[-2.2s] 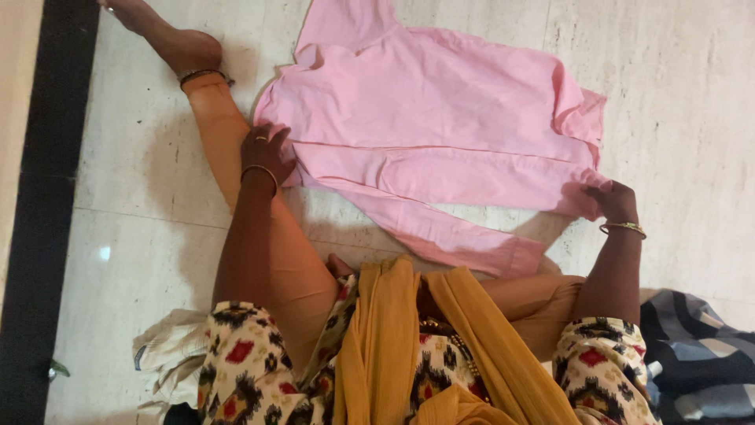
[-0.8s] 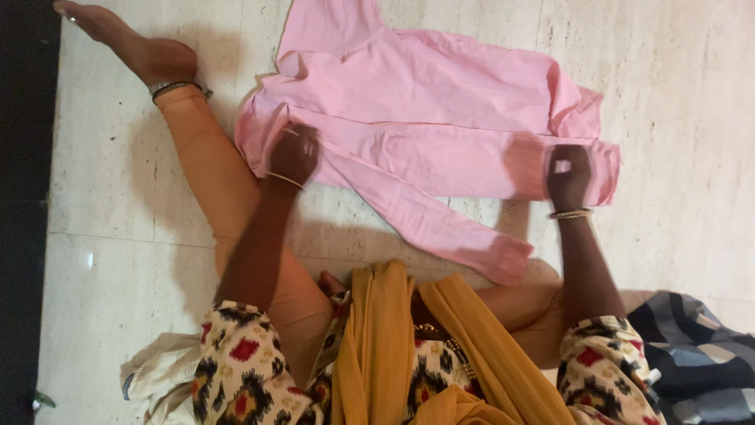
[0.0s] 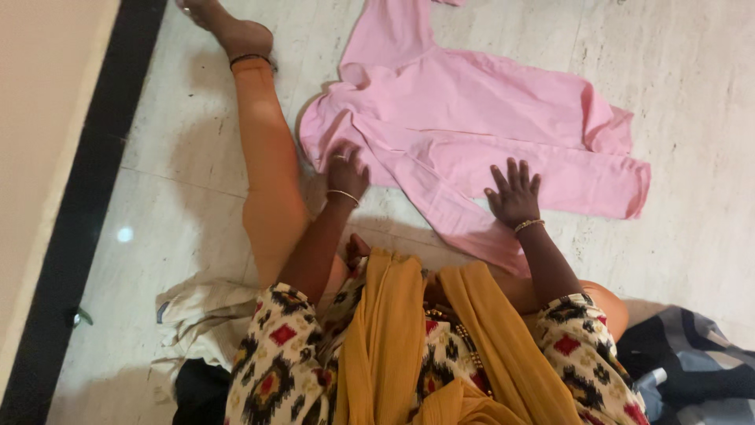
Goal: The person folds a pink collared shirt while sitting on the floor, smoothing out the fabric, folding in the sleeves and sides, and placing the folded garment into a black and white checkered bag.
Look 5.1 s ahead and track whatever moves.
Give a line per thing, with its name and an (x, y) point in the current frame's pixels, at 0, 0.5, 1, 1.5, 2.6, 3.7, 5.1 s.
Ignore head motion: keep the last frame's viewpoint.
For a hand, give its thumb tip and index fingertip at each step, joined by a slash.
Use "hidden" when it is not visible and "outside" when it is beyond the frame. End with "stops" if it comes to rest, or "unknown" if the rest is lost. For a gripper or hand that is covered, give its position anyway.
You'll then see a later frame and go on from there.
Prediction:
left hand: (366, 167)/(358, 147) (327, 151)/(306, 141) (336, 124)/(331, 119) (352, 113)/(351, 116) (352, 123)/(350, 121) (344, 126)/(342, 122) (331, 127)/(331, 127)
right hand: (487, 193)/(494, 167) (493, 193)/(501, 168) (493, 193)/(501, 168) (489, 193)/(498, 169) (589, 219)/(602, 219) (624, 201)/(620, 190) (642, 173)/(640, 175)

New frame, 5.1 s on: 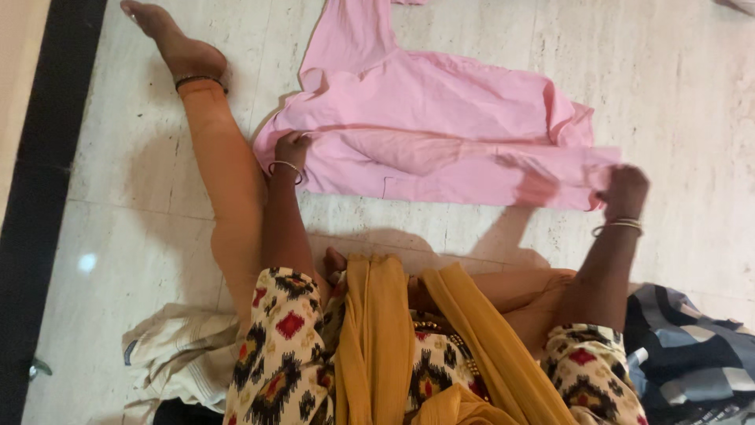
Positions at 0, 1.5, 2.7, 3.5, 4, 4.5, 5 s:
pink collared shirt: (434, 130) (441, 128) (463, 130) (444, 128) (434, 134) (437, 140) (435, 132)
left hand: (308, 135)/(308, 136) (429, 177)/(428, 158) (299, 178)/(266, 112) (406, 281)/(420, 241) (419, 268)/(427, 209) (369, 167)/(347, 140) (353, 124)/(326, 109)
right hand: (616, 161)/(613, 163) (555, 187)/(542, 175) (629, 159)/(653, 156) (406, 144)/(404, 134) (453, 213)/(445, 219) (487, 241)/(481, 233) (538, 206)/(534, 199)

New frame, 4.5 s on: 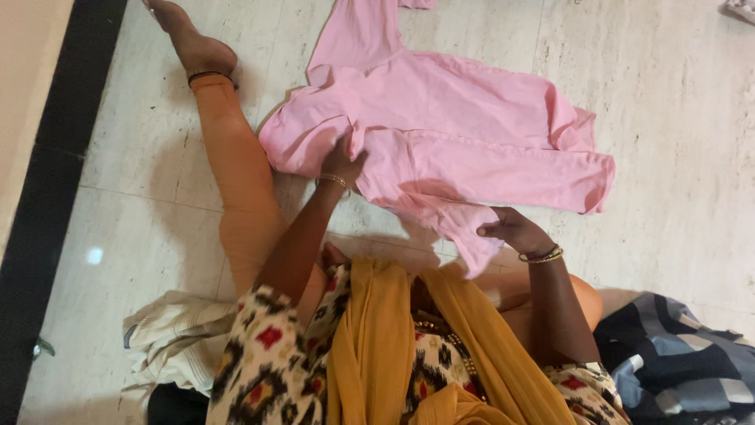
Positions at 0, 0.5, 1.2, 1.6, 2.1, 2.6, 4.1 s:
pink collared shirt: (436, 130) (434, 123) (431, 116) (432, 115) (426, 117) (425, 116) (436, 120)
left hand: (368, 156)/(347, 128) (353, 113)/(327, 97) (324, 133)/(318, 119) (325, 142)/(317, 131) (327, 148)/(320, 131) (319, 149)/(311, 131) (320, 158)/(307, 154)
right hand: (482, 231)/(477, 223) (534, 198)/(530, 191) (590, 177)/(594, 167) (572, 161)/(588, 156) (580, 181)/(575, 176) (598, 154)/(601, 150) (600, 163)/(603, 163)

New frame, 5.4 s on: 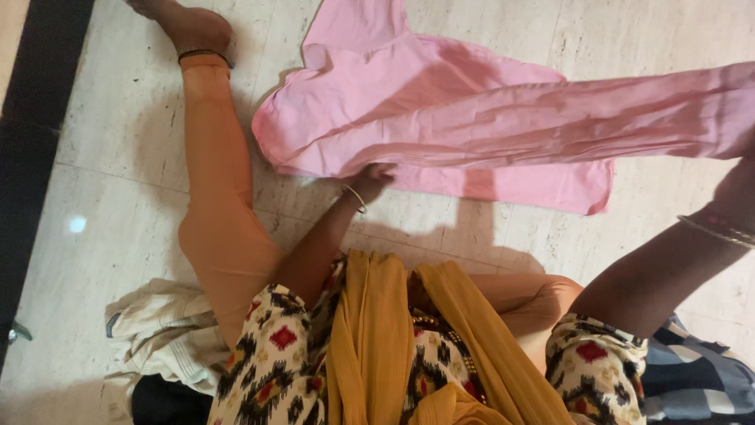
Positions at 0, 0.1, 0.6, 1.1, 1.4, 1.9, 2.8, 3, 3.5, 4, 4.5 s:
pink collared shirt: (434, 123) (434, 124) (431, 124) (425, 120) (420, 119) (414, 119) (416, 115) (412, 111) (410, 114) (418, 120) (426, 150)
left hand: (394, 179)/(393, 165) (371, 161)/(377, 158) (294, 124)/(330, 129) (289, 110)/(314, 118) (278, 109)/(303, 120) (279, 116)/(287, 121) (415, 138)/(422, 115) (409, 158)/(416, 123) (391, 144)/(368, 110) (392, 148)/(366, 115) (395, 182)/(369, 150)
right hand: (741, 128)/(720, 138) (753, 129)/(727, 139) outside/(734, 114) (704, 111)/(713, 104) (622, 110)/(625, 101) (581, 183)/(582, 183) (447, 146)/(455, 122) (401, 150)/(417, 124) (428, 160)/(459, 135) (468, 167)/(501, 150) (486, 198)/(520, 182)

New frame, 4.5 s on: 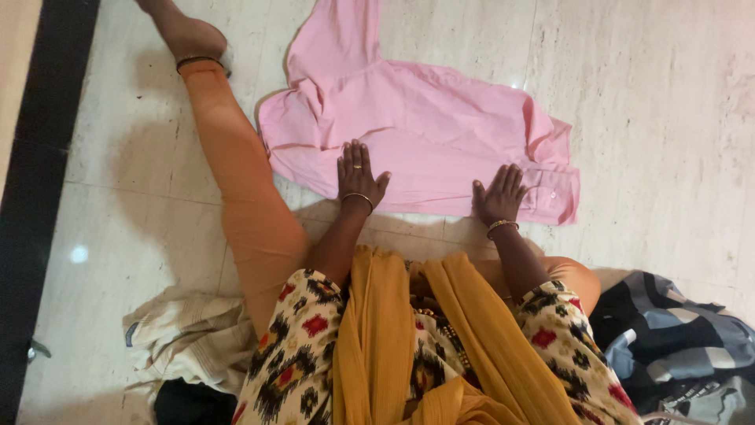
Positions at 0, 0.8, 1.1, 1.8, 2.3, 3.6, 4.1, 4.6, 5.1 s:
pink collared shirt: (415, 139) (425, 147) (425, 147) (427, 151) (430, 154) (432, 159) (432, 159) (428, 161) (435, 162)
left hand: (388, 173)/(361, 143) (381, 173)/(351, 147) (359, 161)/(335, 142) (299, 163)/(287, 178) (401, 182)/(394, 155) (449, 201)/(448, 170) stops
right hand: (477, 182)/(508, 165) (492, 188)/(527, 174) (491, 187)/(524, 174) (493, 187)/(528, 175) (495, 188)/(530, 176) (571, 145)/(574, 143) (558, 163)/(552, 171) (577, 143)/(585, 137) (627, 89)/(625, 92)

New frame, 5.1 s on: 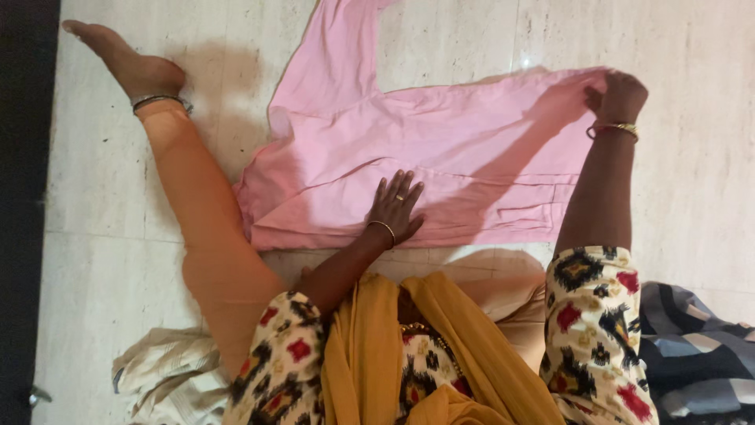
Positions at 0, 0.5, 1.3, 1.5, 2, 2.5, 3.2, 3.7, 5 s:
pink collared shirt: (415, 161) (413, 161) (419, 157) (420, 158) (417, 184) (415, 144) (412, 153) (417, 173) (415, 172)
left hand: (422, 212)/(418, 182) (354, 81)/(366, 68) (333, 77)/(326, 74) (333, 91)/(324, 82) (326, 126)/(325, 119) (324, 66)/(320, 68) (310, 76)/(308, 64) (315, 175)/(319, 168) (432, 175)/(423, 142)
right hand: (612, 68)/(611, 71) (600, 94)/(606, 93) (609, 101)/(609, 84) (608, 113)/(609, 104) (603, 146)/(606, 149) (595, 82)/(593, 74) (602, 99)/(602, 87) (602, 165)/(592, 159) (510, 143)/(533, 117)

